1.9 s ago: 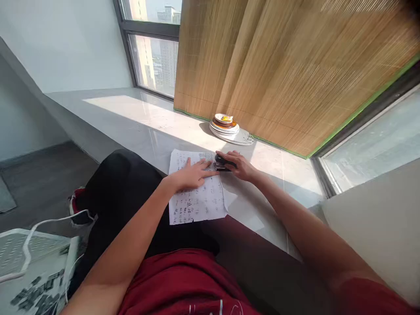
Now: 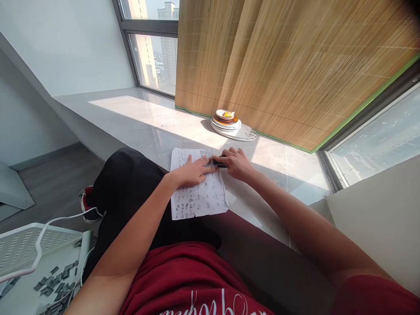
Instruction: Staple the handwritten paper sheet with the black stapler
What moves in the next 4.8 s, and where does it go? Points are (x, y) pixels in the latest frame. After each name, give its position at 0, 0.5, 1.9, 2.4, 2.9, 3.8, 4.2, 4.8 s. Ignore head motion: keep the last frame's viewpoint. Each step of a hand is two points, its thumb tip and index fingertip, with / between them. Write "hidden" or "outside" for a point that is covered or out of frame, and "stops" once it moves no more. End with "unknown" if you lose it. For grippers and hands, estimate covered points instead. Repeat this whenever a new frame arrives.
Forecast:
black stapler: (220, 162) (234, 147) (236, 163) (236, 163) (236, 163) (214, 161) stops
handwritten paper sheet: (197, 186) (196, 185) (235, 181) (185, 169) (210, 176) (213, 176) (212, 176) (209, 177)
left hand: (204, 177)/(219, 171) (207, 162)/(215, 157) (168, 146)/(174, 151) (157, 144)/(165, 147) (191, 159)/(200, 157) (201, 167)/(199, 155) stops
right hand: (222, 162)/(209, 156) (234, 145)/(232, 132) (223, 151)/(221, 150) (184, 141)/(184, 136) (208, 145)/(208, 144) (225, 155)/(223, 158) (228, 156)/(226, 163) (213, 163)/(218, 157)

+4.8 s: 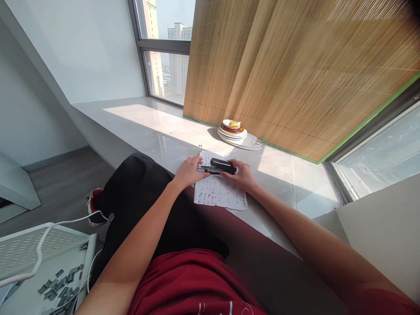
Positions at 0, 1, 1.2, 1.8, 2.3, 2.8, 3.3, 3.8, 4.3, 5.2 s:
left hand: (209, 175)/(205, 161) (196, 155)/(199, 152) (208, 158)/(209, 158) (224, 171)/(227, 174) (198, 145)/(203, 140) (192, 150)/(196, 150) (199, 147)/(198, 149) (203, 156)/(203, 154) (205, 158)/(202, 155) (205, 166)/(207, 165)
right hand: (223, 170)/(227, 165) (224, 169)/(233, 171) (222, 168)/(230, 167) (222, 175)/(218, 172) (245, 162)/(244, 161) (246, 160)/(243, 158) (226, 165)/(226, 160) (220, 172)/(217, 161) stops

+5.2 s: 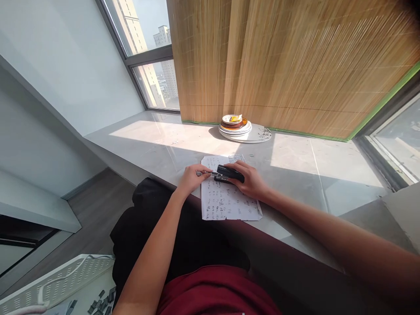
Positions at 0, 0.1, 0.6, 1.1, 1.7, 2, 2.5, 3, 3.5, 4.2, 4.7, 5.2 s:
black stapler: (228, 175) (229, 175) (229, 181) (249, 156) (248, 157) (249, 158) (247, 163) (245, 163) (243, 161) stops
handwritten paper sheet: (228, 191) (228, 191) (228, 191) (216, 189) stops
left hand: (211, 173)/(213, 171) (209, 174)/(211, 173) (220, 181)/(223, 180) (224, 172)/(224, 171) (223, 178)/(235, 170) (223, 178)/(237, 168) (222, 176)/(237, 169) (222, 176)/(235, 170) (222, 178)/(236, 169) stops
right hand: (229, 178)/(223, 167) (229, 177)/(223, 167) (232, 182)/(222, 174) (252, 160)/(251, 147) (253, 161)/(250, 150) (253, 161)/(248, 150) (255, 164)/(244, 155) (255, 166)/(240, 155) (250, 166)/(237, 153) (250, 163)/(234, 155) stops

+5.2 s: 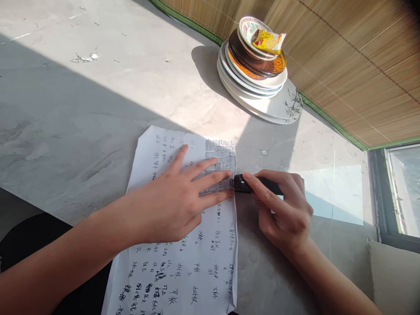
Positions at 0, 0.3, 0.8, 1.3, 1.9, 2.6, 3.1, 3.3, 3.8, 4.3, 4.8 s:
black stapler: (256, 184) (256, 184) (256, 184) (257, 184) (257, 184) (259, 184) (259, 184) (257, 184) (264, 181) (262, 173) (256, 165)
left hand: (204, 209)/(234, 193) (203, 210)/(234, 193) (205, 211)/(236, 195) (204, 210)/(234, 195) (205, 212)/(235, 196) (205, 211)/(235, 196) (206, 212)/(235, 197) (208, 212)/(234, 199) (204, 203)/(236, 197) (207, 192)/(228, 176) (209, 190)/(209, 187)
right hand: (263, 189)/(244, 175) (264, 189)/(244, 176) (262, 189)/(245, 175) (261, 188)/(244, 174) (263, 189)/(244, 175) (260, 187)/(242, 175) (264, 188)/(242, 176) (265, 190)/(241, 176) (276, 187)/(264, 170) (280, 179)/(272, 160) (262, 171)/(265, 162)

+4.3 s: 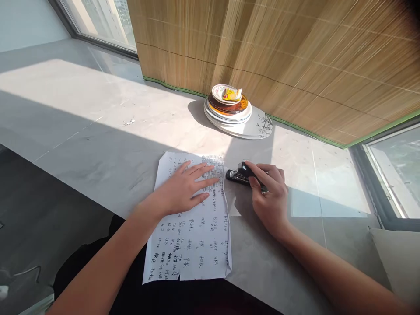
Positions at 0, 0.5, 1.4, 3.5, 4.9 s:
black stapler: (245, 175) (260, 182) outside hidden hidden
handwritten paper sheet: (190, 216) (192, 214) (196, 225) (208, 214) (247, 238)
left hand: (207, 193)/(220, 180) (207, 190)/(208, 189) (185, 156)/(170, 173) unknown
right hand: (255, 176)/(244, 163) (244, 173)/(246, 167) (211, 211)/(210, 204) (246, 176)/(236, 180) (265, 159)/(259, 162)

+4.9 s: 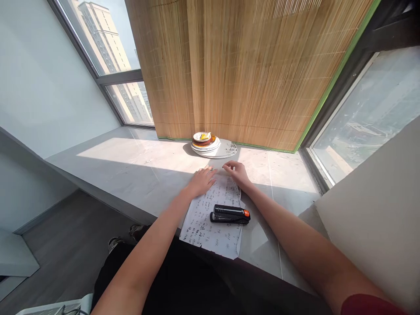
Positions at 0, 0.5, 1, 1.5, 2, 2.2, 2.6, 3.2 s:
black stapler: (230, 214) (230, 214) (217, 198) (206, 192) (210, 190) (210, 191) (209, 191) (206, 177)
handwritten paper sheet: (213, 210) (206, 201) stops
left hand: (214, 180)/(216, 171) (200, 171)/(203, 165) (194, 173)/(193, 166) (185, 174)/(190, 172) (185, 178)/(188, 176) (184, 179)/(188, 174) stops
right hand: (224, 166)/(223, 169) (227, 190)/(215, 183) (225, 201)/(222, 198) (210, 192)/(207, 190) (225, 191)/(230, 186) (225, 191)/(230, 186) (212, 189)/(212, 182) (205, 186)/(195, 183)

